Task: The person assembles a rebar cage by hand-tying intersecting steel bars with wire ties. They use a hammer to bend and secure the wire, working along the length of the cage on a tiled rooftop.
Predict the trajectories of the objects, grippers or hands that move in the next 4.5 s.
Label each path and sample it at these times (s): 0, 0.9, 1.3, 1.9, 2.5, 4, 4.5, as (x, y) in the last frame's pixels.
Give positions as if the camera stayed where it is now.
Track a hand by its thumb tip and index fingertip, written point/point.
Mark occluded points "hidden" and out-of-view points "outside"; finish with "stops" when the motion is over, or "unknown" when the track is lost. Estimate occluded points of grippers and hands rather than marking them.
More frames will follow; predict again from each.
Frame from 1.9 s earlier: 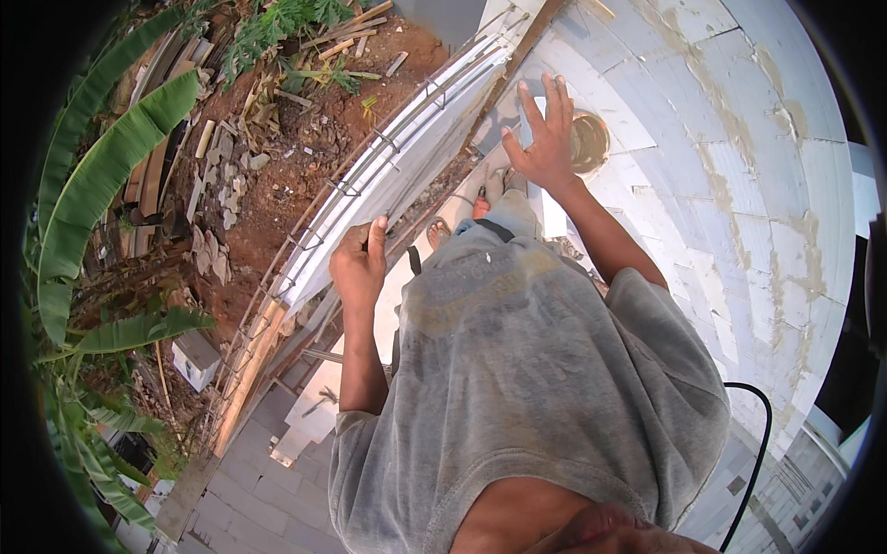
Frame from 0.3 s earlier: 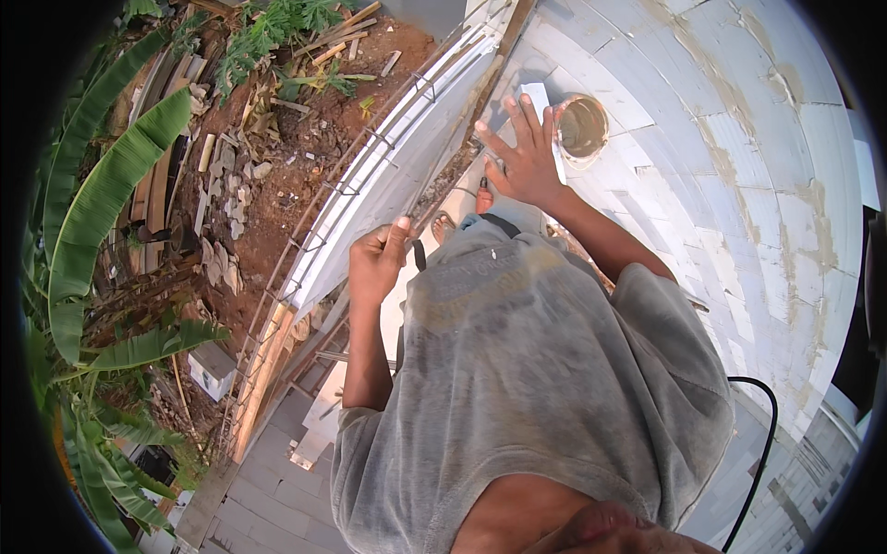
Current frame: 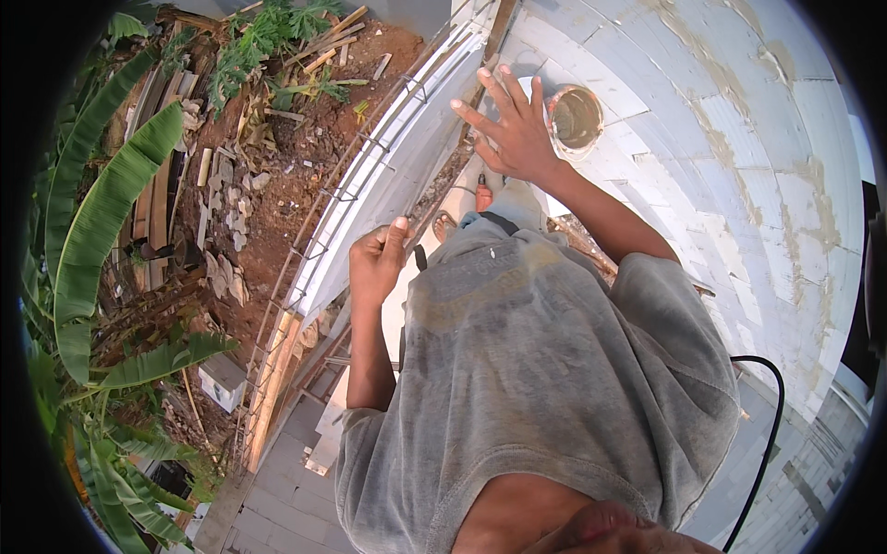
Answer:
bent steel rebar rod: (412, 219) (417, 217) (416, 223) (413, 214) (418, 215) (436, 247) (437, 235)
left hand: (401, 221)/(410, 243) (408, 219)/(422, 246) (408, 220)/(421, 254) (399, 211)/(409, 261) (403, 214)/(414, 264) (436, 198)/(438, 237) (437, 201)/(439, 234)
right hand: (483, 137)/(460, 104) (490, 111)/(491, 69) (485, 135)/(492, 96) (500, 106)/(514, 58) (479, 119)/(476, 81) (464, 112)/(497, 61) (472, 107)/(517, 59)

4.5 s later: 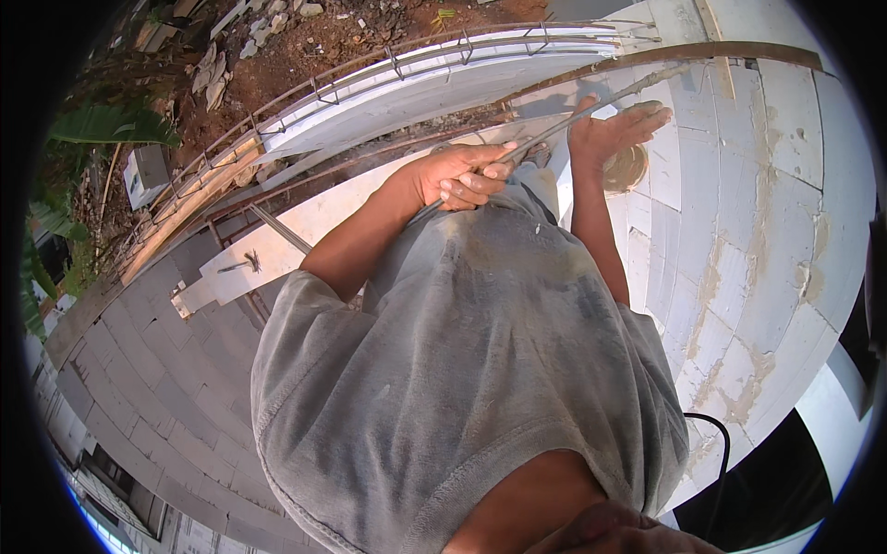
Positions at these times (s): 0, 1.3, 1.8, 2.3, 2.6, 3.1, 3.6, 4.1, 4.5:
bent steel rebar rod: (485, 168) (473, 104) (477, 125) (416, 156) (408, 137) (441, 95) (470, 72) (473, 72) (480, 74)
left hand: (508, 140)/(489, 169) (473, 109)/(461, 115) (453, 138)/(447, 141) (360, 196)/(361, 198) (363, 170)/(365, 171) (401, 107)/(415, 105) (456, 71)/(466, 75) (463, 67)/(469, 72) (471, 69)/(474, 73)
right hand: (587, 96)/(659, 103) (508, 79)/(497, 80) (548, 87)/(543, 91) (455, 118)/(451, 120) (461, 89)/(457, 93) (506, 72)/(501, 75) (546, 58)/(542, 58) (547, 54)/(545, 52) (554, 55)/(551, 54)

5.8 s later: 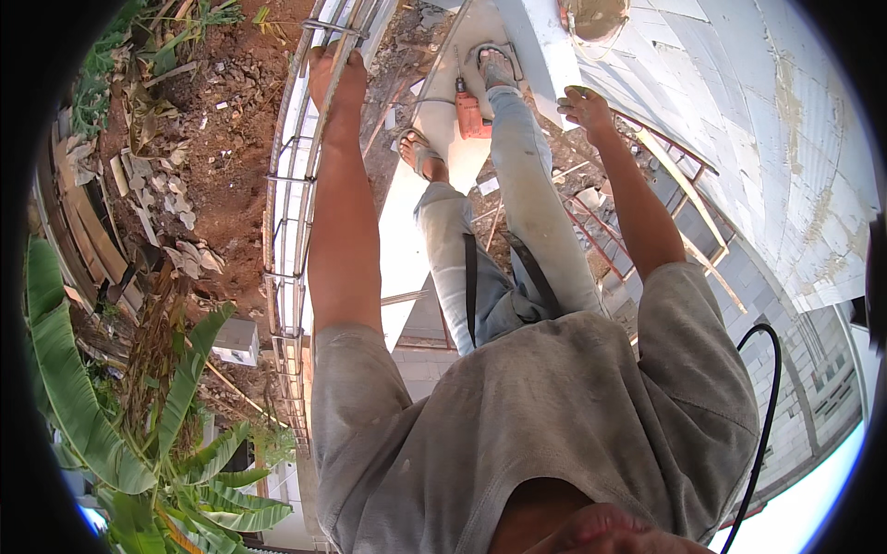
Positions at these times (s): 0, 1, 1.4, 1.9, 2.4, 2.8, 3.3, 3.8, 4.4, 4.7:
bent steel rebar rod: (316, 145) (318, 134) (308, 129) (294, 142) (298, 102) (308, 98) (307, 91) (304, 92) (305, 84) (297, 86)
claw hammer: hidden (488, 58) (485, 55) (485, 48) (441, 60) (346, 138) (345, 110) (360, 144) (350, 111) (349, 96)
left hand: (355, 51)/(343, 47) (345, 38)/(328, 36) (334, 65)/(318, 68) (322, 47)/(313, 53) (327, 31)/(317, 28) (338, 28)/(325, 42) (339, 27)/(328, 40) (337, 23)/(326, 29) stops
right hand: (561, 90)/(560, 92) (486, 80)/(497, 70) (486, 78)/(493, 67) (485, 60)/(495, 58) (451, 82)/(451, 74) (363, 144)/(367, 132) (366, 130)/(363, 117) (377, 142)/(373, 128) (371, 132)/(368, 121) (367, 118)/(365, 106)

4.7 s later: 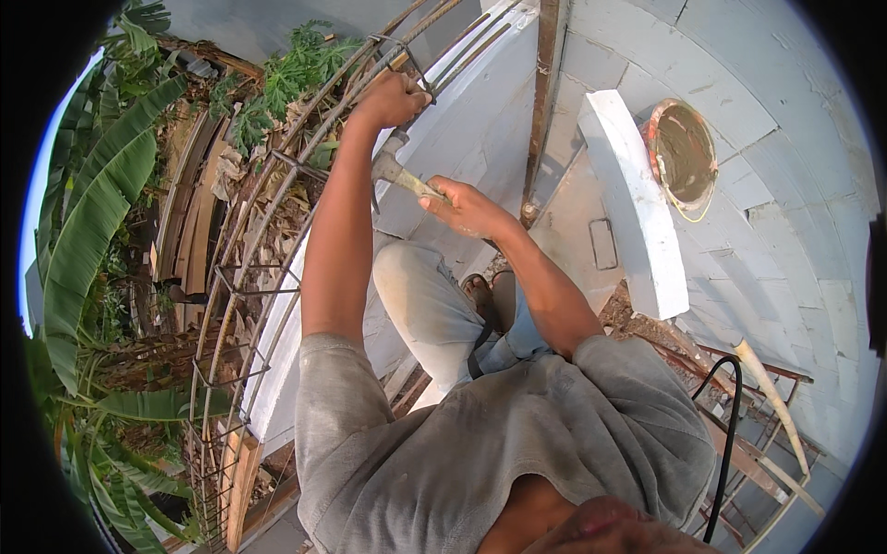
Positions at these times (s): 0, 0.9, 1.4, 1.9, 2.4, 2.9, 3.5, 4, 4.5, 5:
bent steel rebar rod: (371, 155) (372, 159) (375, 168) (374, 165) (374, 170) stops
claw hammer: (412, 183) (413, 178) (397, 242) (408, 201) (401, 241) (405, 241) (405, 311) (415, 177) (403, 243) (411, 323)
right hand: (421, 211)/(428, 209) (418, 224)/(423, 220) (419, 240)/(422, 231) (422, 265)/(429, 254) (422, 271)/(428, 259) (421, 280)/(425, 268) (429, 283)/(434, 270) (421, 262)/(425, 257) (425, 264)/(431, 255) (432, 279)/(437, 270)

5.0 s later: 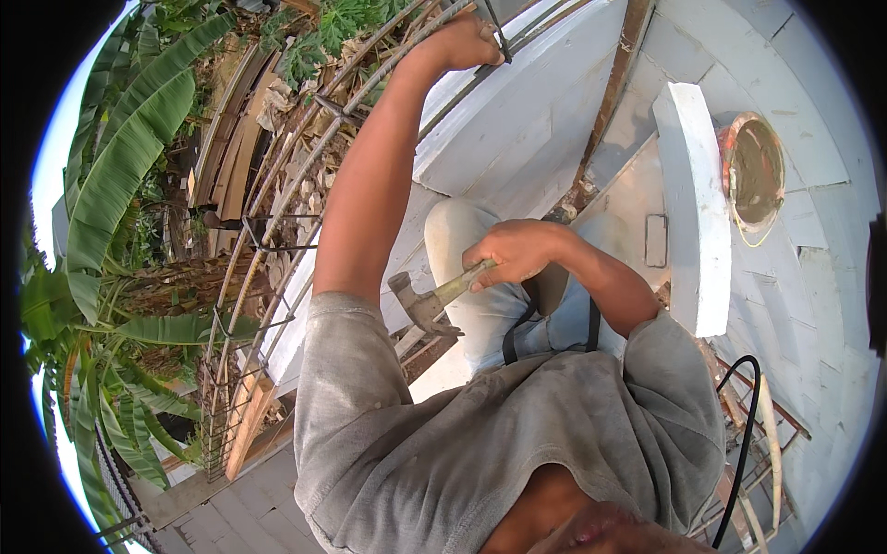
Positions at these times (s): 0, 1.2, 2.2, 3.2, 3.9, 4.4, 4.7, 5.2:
bent steel rebar rod: (428, 126) (402, 161) (402, 161) (402, 161) (402, 161) (426, 137) (419, 145) (416, 152)
claw hammer: (449, 292) (459, 297) (449, 339) (432, 241) (549, 209) (658, 253) (651, 238) (642, 237)
left hand: (502, 62)/(492, 54) (297, 202)/(268, 168) (286, 189)/(268, 159) (289, 179)/(272, 152) (369, 174)/(338, 148) (493, 68)/(482, 74) (492, 67)/(479, 70) (487, 74)/(473, 79)
right hand: (479, 250)/(485, 240) (478, 221)/(499, 229) (469, 335)/(481, 314) (450, 259)/(473, 252) (546, 228)/(555, 236) (648, 265)/(654, 278) (643, 245)/(650, 252) (633, 251)/(639, 242)

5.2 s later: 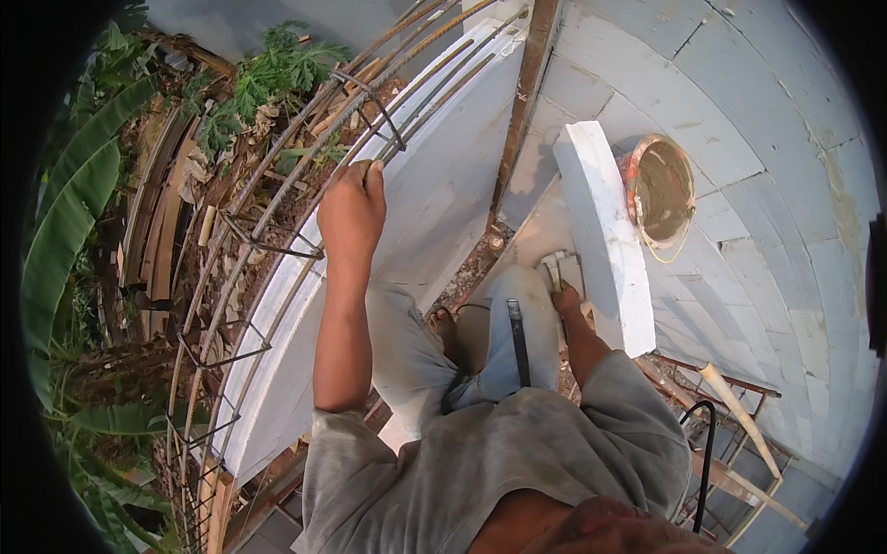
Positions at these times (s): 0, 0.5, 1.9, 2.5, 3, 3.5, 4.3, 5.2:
bent steel rebar rod: (324, 247) (330, 239) (304, 266) (310, 258) (310, 250) (306, 251) (338, 237) (359, 239)
left hand: (382, 162)/(370, 165) (383, 164)/(371, 165) (239, 192)/(253, 157) (393, 147)/(381, 159) (374, 158)/(370, 157) (378, 146)/(372, 164) (400, 145)/(399, 151) (402, 147)/(398, 154)
right hand: (551, 290)/(556, 280) (422, 146)/(417, 144) (384, 54)/(383, 67) (380, 50)/(382, 71) (376, 51)/(371, 73) (398, 37)/(376, 65) (471, 7)/(449, 11) outside

